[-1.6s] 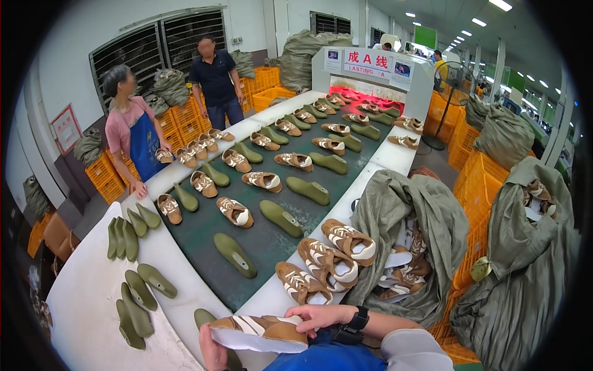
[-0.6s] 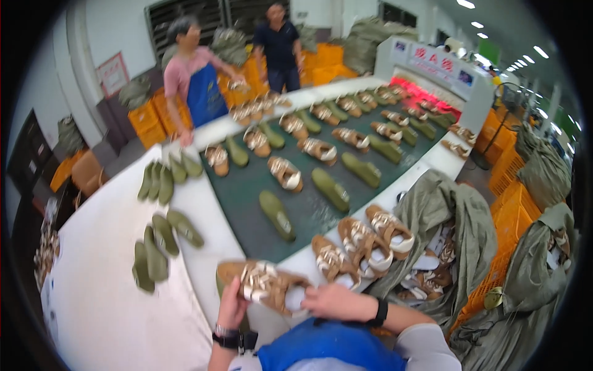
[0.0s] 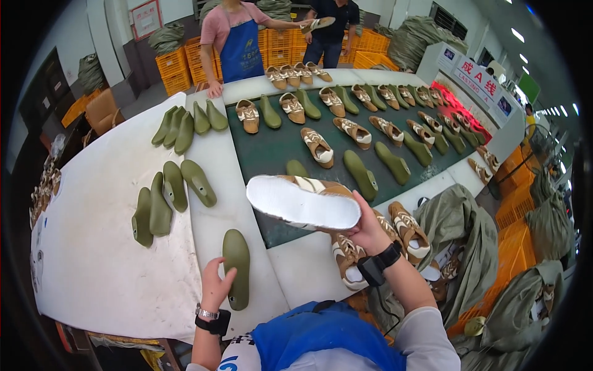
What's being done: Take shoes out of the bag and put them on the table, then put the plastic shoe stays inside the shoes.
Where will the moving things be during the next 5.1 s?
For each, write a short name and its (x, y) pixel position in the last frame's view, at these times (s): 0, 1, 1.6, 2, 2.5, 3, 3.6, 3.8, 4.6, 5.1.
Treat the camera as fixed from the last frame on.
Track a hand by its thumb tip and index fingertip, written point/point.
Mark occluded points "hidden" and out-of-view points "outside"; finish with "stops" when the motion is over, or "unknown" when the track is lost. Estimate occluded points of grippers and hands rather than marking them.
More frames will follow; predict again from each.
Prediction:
brown sneaker with white stripes: (304, 202) (279, 155) stops
green plastic shoe last: (236, 268) (234, 262) (241, 270) (241, 270) (252, 262) (257, 238) (259, 233) (258, 234) (277, 227) (269, 242)
green plastic shoe last: (198, 183) (198, 183) (198, 183) (198, 183) (198, 183) (198, 183) (204, 180) (203, 178) (254, 275) (253, 271)
green plastic shoe last: (175, 185) (175, 185) (175, 185) (175, 185) (175, 185) (176, 183) (178, 174) (177, 173) (221, 254) (222, 255)
left hand: (234, 271)/(224, 260) (239, 285)/(233, 273) (305, 282)/(311, 266) (296, 275)/(295, 258) (258, 270)/(249, 258) (192, 184)/(177, 174) (205, 179)/(189, 183) (205, 181)/(194, 184) (235, 264)/(220, 245) (175, 227)/(156, 210)
right hand: (353, 193)/(341, 202) (308, 221)/(300, 212) (419, 254)/(423, 246) (420, 236)/(420, 227) (360, 252)/(358, 236) (264, 272)/(256, 263) (268, 271)/(261, 265) (269, 270)/(261, 264) (255, 271)/(259, 252) (276, 265)/(271, 262)

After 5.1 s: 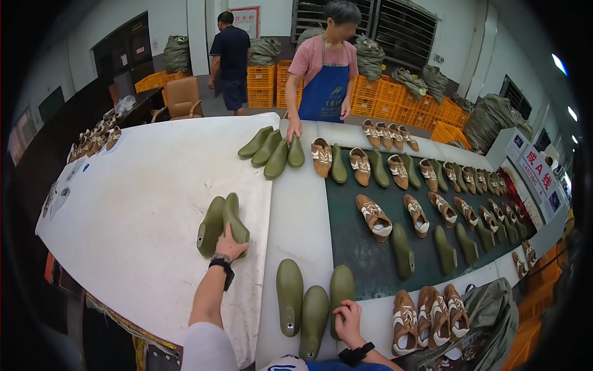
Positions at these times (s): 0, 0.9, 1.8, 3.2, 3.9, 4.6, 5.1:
brown sneaker with white stripes: (404, 323) (404, 323) (404, 323) (406, 344) (401, 326) (370, 220) (370, 220)
green plastic shoe last: (342, 295) (341, 297) (354, 257) (367, 259) stops
green plastic shoe last: (234, 221) (276, 301) stops
green plastic shoe last: (210, 227) (217, 252) (255, 325) stops
left hand: (243, 248)/(229, 223) (210, 263)/(202, 249) (285, 344)/(283, 329) (343, 327)/(344, 306) (342, 301)/(338, 294) (321, 330)/(321, 317) (370, 246)/(371, 229)
right hand: (338, 316)/(336, 314) (334, 322)/(332, 320) (363, 283)/(364, 273) (419, 349)/(412, 353) (419, 326)/(410, 332) (360, 300)/(355, 290) outside/(389, 367)

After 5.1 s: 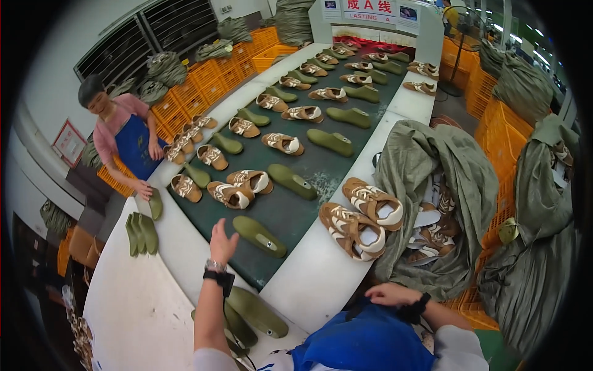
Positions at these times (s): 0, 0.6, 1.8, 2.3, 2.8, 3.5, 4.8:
brown sneaker with white stripes: (230, 195) (219, 193) (228, 215) stops
brown sneaker with white stripes: (353, 229) (353, 229) (318, 264) (275, 297) (287, 286) (301, 288) (280, 289)
brown sneaker with white stripes: hidden hidden (306, 269) (274, 308) (279, 303) stops
brown sneaker with white stripes: (372, 202) (372, 202) (347, 236) (354, 210) (334, 249) stops
gray-green woven sack: (435, 204) (435, 204) (435, 204) (435, 204) (435, 204) (431, 206) (456, 231)
left hand: (236, 235)/(225, 222) (234, 206)/(227, 205) (311, 268)/(302, 262) (281, 311)/(272, 306) (294, 303)/(271, 304) (302, 295)/(299, 286) (400, 279)/(397, 259)
right hand: (373, 301)/(367, 296) (402, 300)/(401, 297) (348, 246)/(339, 233) (372, 213)/(363, 202) (359, 244)/(350, 233) (383, 279)/(384, 264) (491, 252)/(496, 225)

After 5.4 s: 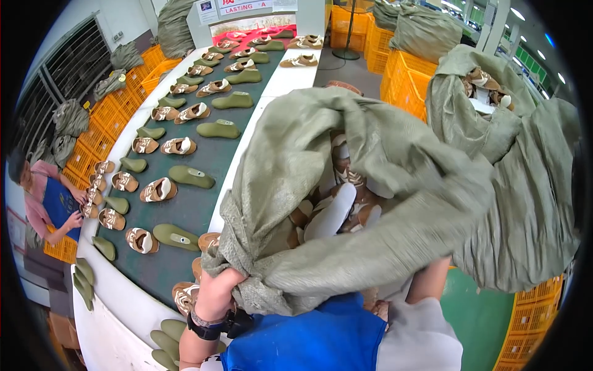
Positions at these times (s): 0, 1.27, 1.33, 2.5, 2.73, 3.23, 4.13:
green plastic shoe last: (174, 329) (174, 329) (174, 329) (174, 329) (174, 329) (182, 326) (127, 236)
gray-green woven sack: (345, 199) hidden hidden (316, 185) stops
left hand: (239, 273)/(242, 242) (243, 298)/(231, 288) (244, 325)/(229, 317) outside outside (162, 330)/(152, 332) outside
right hand: (429, 201)/(422, 195) (201, 253)/(203, 250) (195, 263)/(197, 261) (258, 294)/(258, 289) (224, 299)/(226, 296) (214, 352)/(208, 347) (140, 242)/(139, 238)

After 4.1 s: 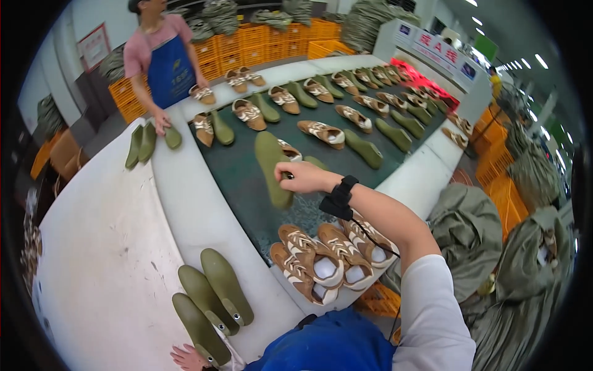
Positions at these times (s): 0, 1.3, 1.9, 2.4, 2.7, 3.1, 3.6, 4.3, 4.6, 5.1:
brown sneaker with white stripes: (310, 253) (307, 254) (268, 208) (242, 177) (250, 169) stops
green plastic shoe last: (273, 169) (290, 189) stops
green plastic shoe last: (227, 286) (227, 286) (227, 286) (227, 286) (227, 286) (214, 287) (228, 288) stops
left hand: (183, 344)/(173, 347) (183, 347)/(172, 349) (185, 348)/(173, 351) (187, 349)/(175, 350) (185, 348)/(172, 350) (185, 347)/(173, 350) (190, 336)/(176, 338) (183, 341)/(171, 344) (179, 335)/(166, 335) (190, 265)/(176, 260)
right hand: (283, 185)/(281, 180) (338, 287)/(330, 272) (290, 223)/(290, 223) (259, 200)/(249, 187) (233, 271)/(224, 266) (234, 321)/(231, 314) (248, 322)/(246, 313) (248, 322)/(244, 317) (242, 321)/(236, 315) (227, 322)/(229, 319)

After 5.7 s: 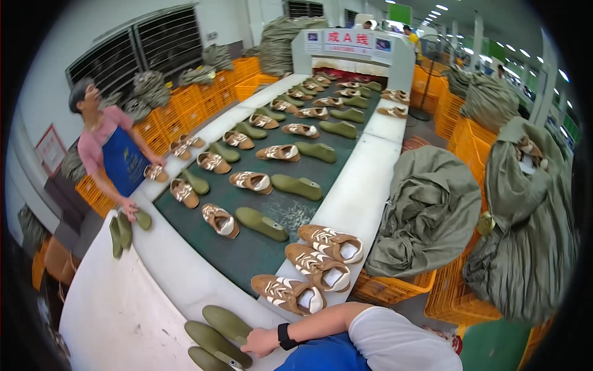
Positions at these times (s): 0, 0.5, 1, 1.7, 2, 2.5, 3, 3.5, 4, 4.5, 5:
green plastic shoe last: (229, 326) (228, 327) (233, 331) (240, 335) stops
gray-green woven sack: (426, 211) (426, 211) (426, 211) (426, 211) (426, 211) (431, 211) (422, 210) (410, 223) hidden hidden hidden
left hand: outside outside (221, 338)/(208, 342) outside outside (243, 358)/(230, 356) (262, 355)/(251, 352) outside outside (383, 366)/(384, 366) (379, 363)/(382, 362)
right hand: (259, 353)/(251, 349) (259, 353)/(250, 350) (312, 334)/(300, 328) (386, 347)/(387, 344) (382, 287)/(375, 275) (448, 193)/(444, 187) (430, 164)/(428, 158) (387, 209)/(380, 191) (224, 347)/(206, 341) (206, 339)/(197, 333) (226, 342)/(213, 339)

